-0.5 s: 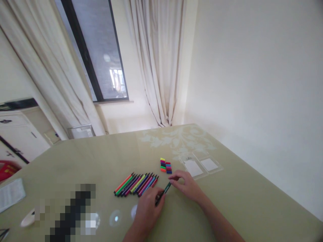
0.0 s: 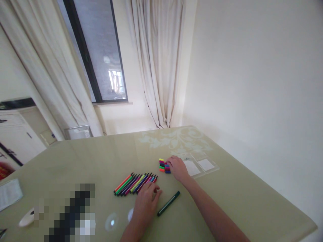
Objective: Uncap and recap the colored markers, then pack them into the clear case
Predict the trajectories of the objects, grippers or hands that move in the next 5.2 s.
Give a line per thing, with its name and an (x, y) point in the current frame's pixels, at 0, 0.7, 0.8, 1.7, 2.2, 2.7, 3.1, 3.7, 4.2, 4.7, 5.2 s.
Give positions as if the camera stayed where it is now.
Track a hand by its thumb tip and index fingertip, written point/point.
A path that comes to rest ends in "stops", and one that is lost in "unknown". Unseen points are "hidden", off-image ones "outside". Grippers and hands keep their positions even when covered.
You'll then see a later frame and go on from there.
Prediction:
red marker: (154, 181) (154, 180) (155, 180) (159, 184) (166, 197) (165, 200) stops
orange marker: (123, 184) (123, 184) (123, 184) (123, 184) (123, 184) (123, 184) (124, 180) (148, 179) (156, 181) (165, 195) (162, 197)
bright green marker: (125, 185) (125, 185) (125, 185) (125, 185) (125, 185) (125, 185) (125, 185) (125, 185) (125, 185) (125, 185) (129, 180)
red cap: (167, 163) (166, 167) (166, 172) (165, 180) (173, 191) (172, 192) (172, 192) (172, 192) (172, 192) hidden hidden
orange cap: (162, 170) (162, 170) (162, 170) (162, 170) (162, 170) (164, 176) (164, 174) (162, 173) (162, 179) (172, 188) (171, 188)
left hand: (160, 191)/(160, 192) (153, 183)/(153, 183) (153, 182)/(154, 179) (157, 186)/(159, 185) (166, 198)/(168, 199) (124, 181)/(125, 180) (121, 182)/(121, 183) (147, 180)/(149, 180) (151, 184)/(153, 182) (157, 191)/(158, 188) (122, 183)/(123, 185)
right hand: (169, 162)/(167, 164) (167, 166)/(165, 166) (168, 170)/(166, 170) (165, 178)/(164, 180) (163, 171)/(162, 171) (167, 175)/(165, 175) (166, 174)/(164, 174) (165, 173)/(162, 172) (163, 177)/(161, 177) (167, 174)/(163, 171) (168, 173)/(164, 172)

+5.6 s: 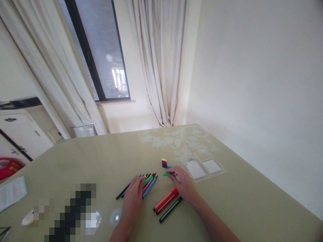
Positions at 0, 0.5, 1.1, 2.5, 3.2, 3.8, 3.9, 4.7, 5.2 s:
bright green marker: (148, 180) (156, 182) (156, 188) (162, 197) stops
black marker: (124, 191) (124, 191) (124, 191) (147, 181) (157, 183) (161, 186) (161, 186) (159, 196) (159, 196)
yellow marker: (139, 184) (139, 184) (139, 184) (139, 184) (139, 184) (139, 184) (139, 184) (139, 184) (145, 176)
bright green cap: (166, 175) (162, 179) (161, 185) (169, 188) stops
black cap: (165, 166) (165, 166) (165, 166) (164, 176) (165, 179) (166, 183) (166, 182) (168, 186) (168, 186)
yellow cap: (164, 160) (164, 160) (164, 160) (164, 160) (164, 160) (164, 160) (164, 160) (165, 158) (170, 173)
left hand: (141, 180)/(145, 180) (150, 183)/(154, 183) (159, 187)/(160, 187) (146, 181)/(148, 178) (154, 186)/(158, 183) (159, 188)/(162, 186) (158, 190)/(162, 188) (137, 181)/(139, 183) (142, 181)/(143, 183)
right hand: (169, 174)/(166, 173) (165, 177)/(162, 177) (163, 184)/(162, 184) (166, 176)/(164, 175) (166, 178)/(164, 178) (168, 178)/(166, 177) (173, 171)/(169, 169) (167, 158)/(167, 160) (171, 173)/(169, 171)

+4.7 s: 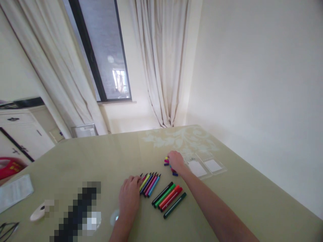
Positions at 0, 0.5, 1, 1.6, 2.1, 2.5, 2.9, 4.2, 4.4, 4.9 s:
yellow marker: (144, 182) (150, 174) (162, 178) (166, 179) (166, 184) (163, 185) stops
dark blue marker: (147, 184) (147, 184) (147, 184) (147, 184) (147, 184) (147, 184) (149, 180) (163, 184) (164, 184) (161, 192)
yellow cap: (167, 158) (173, 171) (173, 171) (172, 178) (170, 180) stops
purple cap: (166, 165) (166, 165) (166, 165) (166, 165) (166, 165) (169, 166) (175, 171) (170, 182) stops
left hand: (141, 180)/(142, 181) (145, 179)/(146, 181) (156, 183)/(159, 181) (158, 184)/(161, 183) (162, 189)/(163, 190) (137, 180)/(138, 178) (145, 181)/(145, 183) (158, 186)/(162, 185) (159, 187)/(161, 185) (152, 185)/(154, 187)
right hand: (169, 158)/(169, 159) (174, 172)/(172, 170) (174, 173)/(171, 171) (171, 177)/(168, 178) (169, 169)/(166, 170) (169, 166)/(167, 168) (175, 173)/(172, 172) (169, 181)/(167, 181) (170, 178)/(168, 178) (180, 169)/(173, 165)

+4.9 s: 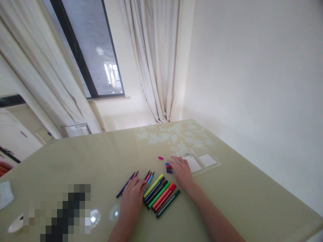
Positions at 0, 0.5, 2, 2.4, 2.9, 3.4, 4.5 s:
purple marker: (126, 185) (126, 185) (126, 185) (126, 185) (130, 179) (146, 177) (156, 181)
light blue cap: (167, 164) (169, 164) (162, 178) stops
dark blue cap: (170, 171) (170, 171) (170, 171) (170, 171) (169, 172) (165, 170) (163, 178)
left hand: (145, 184)/(148, 185) (143, 185)/(143, 186) (152, 184)/(154, 184) (149, 184)/(150, 185) (125, 181)/(126, 182) (142, 180)/(146, 176) (152, 184)/(155, 182)
right hand: (174, 166)/(168, 162) (172, 166)/(170, 166) (165, 174)/(163, 174) (173, 169)/(171, 171) (172, 172)/(170, 172) (168, 170)/(165, 169) (163, 176)/(162, 177)

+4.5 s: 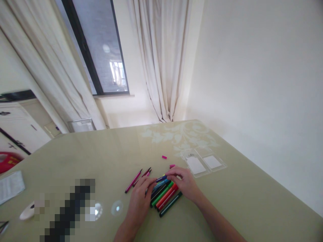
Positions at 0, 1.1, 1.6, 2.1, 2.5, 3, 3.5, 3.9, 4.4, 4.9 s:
dark blue marker: (159, 188) (159, 188) (159, 188) (159, 188) (158, 178) (157, 176) (150, 174) (154, 177) (157, 178) (158, 180)
purple marker: (159, 179) (158, 186) (158, 185) (153, 186) (154, 194) stops
purple cap: (166, 177) (166, 177) (166, 177) (166, 177) (165, 176) (165, 174) (171, 171) (167, 164) stops
dark blue cap: (166, 177) (165, 181) (166, 181) (174, 166) (171, 172) (169, 171) (173, 168) (170, 171) (168, 174) (166, 175)
left hand: (155, 182)/(158, 180) (156, 188)/(156, 189) (157, 186)/(158, 187) (152, 185)/(152, 186) (151, 184)/(152, 186) (153, 182)/(155, 183) (146, 178)/(148, 178) (150, 180)/(152, 181) (151, 180)/(153, 181) (152, 182)/(154, 183)
right hand: (167, 175)/(165, 176) (175, 169)/(170, 168) (165, 182)/(163, 182) (176, 166)/(173, 166) (170, 173)/(167, 173) (169, 173)/(166, 172) (173, 168)/(170, 168) (169, 172)/(166, 169) (168, 175)/(167, 173) (167, 171)/(165, 172)

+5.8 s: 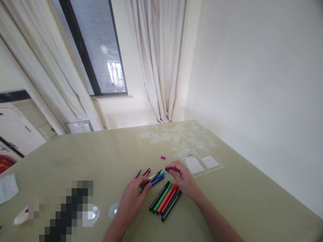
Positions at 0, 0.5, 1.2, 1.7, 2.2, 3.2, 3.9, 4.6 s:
purple marker: (151, 179) (156, 178) (158, 182) (158, 190) stops
brown marker: (143, 175) (143, 175) (143, 175) (143, 175) (143, 175) (153, 175) (156, 188) (156, 188)
purple cap: (168, 169) (167, 171) (168, 174) (167, 178) stops
brown cap: hidden hidden hidden (174, 171) (173, 171) (167, 173) (165, 180) (165, 178)
left hand: (150, 183)/(151, 183) (150, 182)/(151, 181) (155, 185)/(156, 187) (132, 177)/(133, 178) (135, 180)/(137, 180) (143, 174)/(144, 176) (142, 178)/(143, 179) (138, 182)/(140, 182)
right hand: (170, 169)/(166, 169) (169, 170)/(165, 170) (171, 168)/(167, 167) (174, 171)/(171, 172) (174, 172)/(172, 173) (167, 173)/(164, 173) (168, 174)/(164, 176) (171, 167)/(169, 169)

